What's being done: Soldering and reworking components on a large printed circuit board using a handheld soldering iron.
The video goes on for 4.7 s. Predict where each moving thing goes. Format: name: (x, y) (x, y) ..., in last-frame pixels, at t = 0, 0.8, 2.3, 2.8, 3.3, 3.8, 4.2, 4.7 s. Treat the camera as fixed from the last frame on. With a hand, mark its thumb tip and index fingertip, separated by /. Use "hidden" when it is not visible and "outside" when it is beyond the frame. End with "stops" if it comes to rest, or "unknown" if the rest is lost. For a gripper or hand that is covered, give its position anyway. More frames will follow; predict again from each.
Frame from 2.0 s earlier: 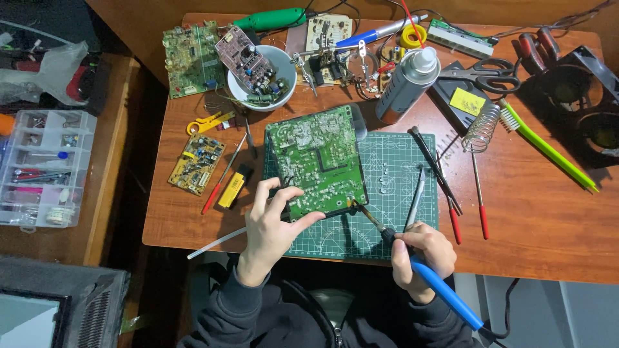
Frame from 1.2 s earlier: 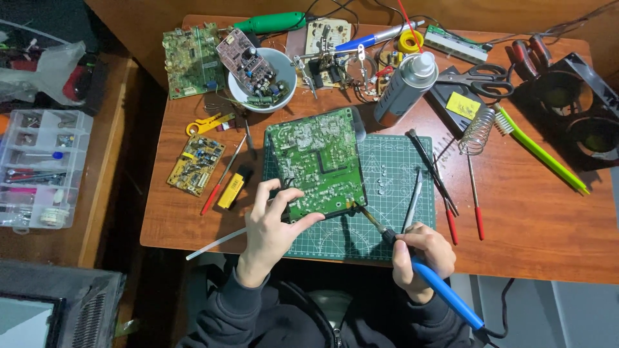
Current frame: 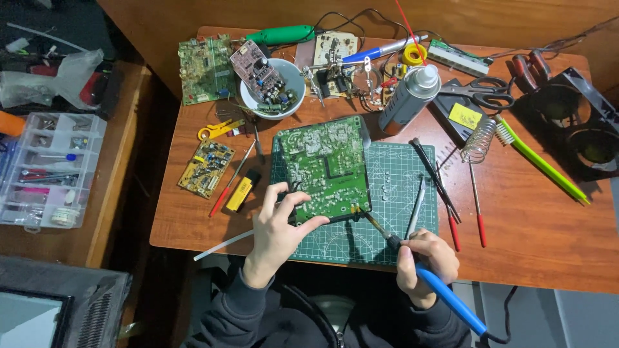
blue-handled soldering iron: (424, 273) (421, 275) (413, 271) stops
right hand: (405, 245)/(404, 249) (402, 247)/(401, 251) (392, 244)/(393, 250) stops

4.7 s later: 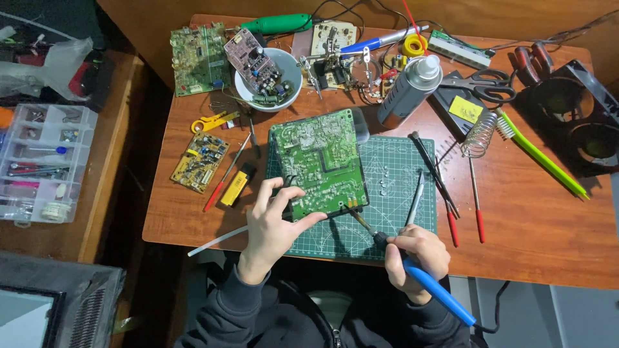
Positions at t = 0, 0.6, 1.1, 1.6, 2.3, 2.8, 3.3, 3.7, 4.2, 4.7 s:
left hand: (322, 214)/(301, 198) (323, 215)/(301, 198) (324, 215)/(301, 198) (324, 217)/(302, 201) (325, 219)/(304, 201) (326, 220)/(303, 201) (325, 223)/(303, 201) (327, 230)/(302, 200) (325, 223)/(302, 193) (325, 218)/(300, 181)
right hand: (390, 241)/(390, 246) (389, 240)/(390, 245) (388, 239)/(389, 244) (396, 240)/(395, 243) (397, 239)/(397, 246) (393, 243)/(393, 247) (391, 247)/(392, 251) (397, 241)/(398, 250) (397, 242)/(398, 248) (403, 240)/(401, 247)

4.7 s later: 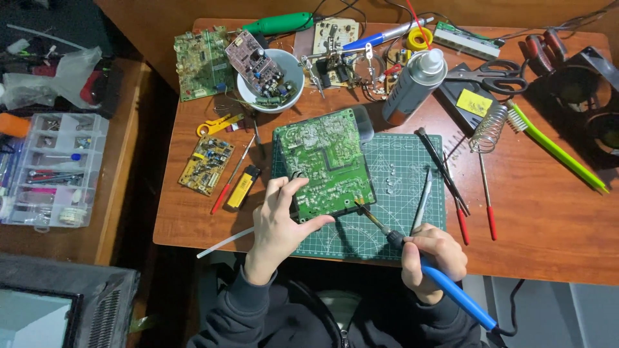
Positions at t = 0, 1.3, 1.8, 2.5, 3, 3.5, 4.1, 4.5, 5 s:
blue-handled soldering iron: (428, 268) (456, 231) (423, 208) (422, 220) (425, 219) (421, 227) (417, 235) (418, 241) (418, 244)
left hand: (331, 219)/(304, 182) (333, 215)/(324, 196) (352, 227)/(343, 209) (349, 212)/(344, 198) (313, 210)/(326, 190) (312, 201)/(286, 207) (327, 212)/(299, 208) (324, 218)/(294, 222) (322, 219)/(291, 221)
right hand: (410, 240)/(408, 247) (444, 213)/(438, 208) (411, 205)/(411, 184) (403, 216)/(413, 202) (408, 205)/(415, 195) (401, 217)/(408, 205) (393, 225)/(406, 212) (399, 226)/(409, 217) (400, 230)/(407, 220)

